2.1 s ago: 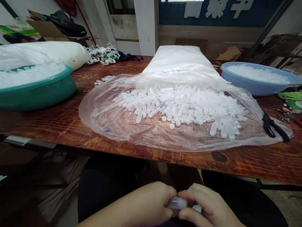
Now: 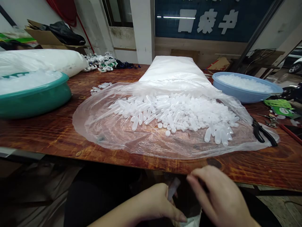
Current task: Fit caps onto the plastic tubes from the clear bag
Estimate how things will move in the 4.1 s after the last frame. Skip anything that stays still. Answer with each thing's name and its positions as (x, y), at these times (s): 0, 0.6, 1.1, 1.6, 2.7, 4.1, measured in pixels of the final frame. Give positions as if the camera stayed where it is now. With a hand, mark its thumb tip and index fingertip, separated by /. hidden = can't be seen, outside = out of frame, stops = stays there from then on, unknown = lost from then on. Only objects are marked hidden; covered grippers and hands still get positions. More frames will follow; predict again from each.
translucent plastic tube: hidden hidden hidden (161, 178) (169, 193) hidden
small white cap: hidden hidden (184, 161) (183, 190) (182, 197) hidden
left hand: (187, 226)/(180, 208) (135, 120)/(137, 122) (137, 129)/(135, 114) (166, 170)/(159, 173) (171, 190)/(170, 192) (156, 159)/(165, 149)
right hand: (191, 177)/(190, 173) (184, 130)/(183, 129) (184, 167)/(181, 154) (185, 200)/(180, 189) (179, 203)/(177, 205) (179, 177)/(178, 173)

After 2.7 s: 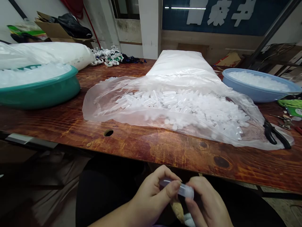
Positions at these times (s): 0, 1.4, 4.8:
left hand: (180, 185)/(178, 186) (166, 154)/(175, 144) (130, 115)/(126, 99)
right hand: (188, 198)/(184, 200) (186, 173)/(185, 169) (179, 133)/(176, 136)

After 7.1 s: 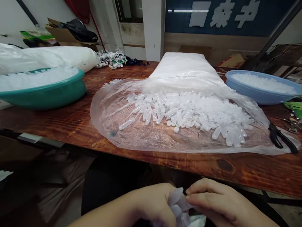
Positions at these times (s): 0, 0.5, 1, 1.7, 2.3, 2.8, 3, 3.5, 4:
small white cap: (188, 201) (187, 193) (185, 199) (202, 193) hidden hidden hidden hidden hidden
bunch of translucent tubes: (177, 205) (176, 199) (177, 203) (170, 190) (169, 198) (164, 199) (164, 203) (166, 201) (168, 196)
translucent plastic tube: hidden (179, 193) (179, 200) (191, 185) hidden hidden hidden hidden hidden
small white cap: hidden hidden hidden hidden (176, 129) (181, 196) (178, 214) (185, 211) (190, 208)
translucent plastic tube: hidden hidden hidden hidden (176, 207) (171, 207) (171, 217) (176, 213) (181, 209)
left hand: outside/(176, 223) (168, 217)/(173, 209) (170, 214)/(174, 210) (164, 207)/(169, 200) outside/(175, 211) outside/(169, 204) outside/(172, 205) outside/(179, 222) (182, 226)/(182, 214)
right hand: (197, 208)/(178, 204) (189, 194)/(183, 190) (186, 197)/(184, 204) (195, 193)/(197, 200) (179, 130)/(178, 127) (180, 192)/(175, 191) outside/(164, 222) (182, 204)/(187, 221) (185, 204)/(183, 207)

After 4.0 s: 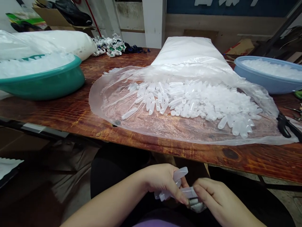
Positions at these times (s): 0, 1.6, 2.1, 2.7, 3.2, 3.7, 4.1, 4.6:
bunch of translucent tubes: (175, 182) hidden (169, 185) (173, 187) (174, 185) (174, 186) (173, 184) (169, 186)
small white cap: hidden (192, 114) (198, 159) (187, 180) (183, 174) (185, 173) (186, 172) (183, 172)
translucent plastic tube: hidden hidden (177, 176) (182, 176) (182, 171) (181, 169) (180, 167) (178, 169)
right hand: (192, 188)/(189, 191) (192, 117)/(192, 116) (197, 159)/(192, 150) (191, 188)/(185, 180) (186, 176)/(188, 189) (184, 176)/(179, 169) (188, 178)/(181, 165) (190, 181)/(180, 172)

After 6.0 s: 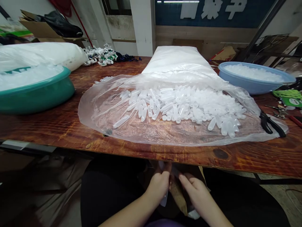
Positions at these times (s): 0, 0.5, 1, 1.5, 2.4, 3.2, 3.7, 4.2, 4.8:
bunch of translucent tubes: (164, 189) (167, 198) (173, 203) (165, 200) hidden hidden hidden hidden hidden
small white cap: hidden (200, 123) (198, 132) (189, 197) (188, 184) (186, 189) (186, 171) hidden hidden
translucent plastic tube: hidden (170, 185) (179, 195) (175, 183) (177, 181) (176, 184) (181, 168) hidden hidden
translucent plastic tube: hidden (159, 222) (158, 226) (160, 213) (155, 217) (156, 217) (155, 218) (151, 210) (171, 182)
small white cap: hidden hidden hidden hidden hidden hidden hidden (183, 121) (176, 179)
left hand: (171, 160)/(171, 173) (180, 185)/(184, 202) (181, 186)/(178, 202) (177, 175)/(181, 196) (181, 183)/(177, 180) (181, 182)/(176, 182) (180, 185)/(174, 177) (161, 205)/(157, 215) (173, 188)/(179, 183)
right hand: (179, 171)/(183, 186) (203, 127)/(199, 125) (197, 134)/(193, 131) (189, 202)/(184, 195) (188, 179)/(184, 189) (182, 189)/(181, 192) (183, 173)/(185, 184) (179, 123)/(183, 123) (183, 184)/(169, 170)

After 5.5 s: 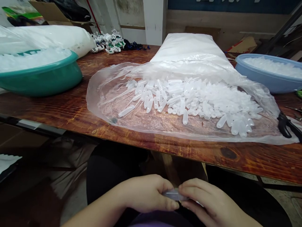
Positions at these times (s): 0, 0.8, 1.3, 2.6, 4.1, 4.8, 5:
translucent plastic tube: (175, 195) (175, 190) (179, 178) hidden hidden hidden hidden
small white cap: (186, 195) (182, 191) (184, 178) hidden hidden hidden hidden
translucent plastic tube: hidden hidden hidden (175, 158) (183, 182) (177, 179) (184, 184)
small white cap: hidden hidden hidden (193, 166) (194, 184) (189, 186) (198, 195)
left hand: (177, 207)/(174, 214) (170, 195)/(166, 200) (177, 183)/(174, 187) (178, 155)/(171, 147) (184, 183)/(183, 183) (182, 179)/(176, 176) (185, 183)/(178, 180)
right hand: (185, 201)/(175, 198) (180, 183)/(183, 199) (182, 170)/(185, 188) (192, 170)/(191, 160) (195, 166)/(186, 188) (189, 181)/(196, 200) (186, 191)/(192, 202)

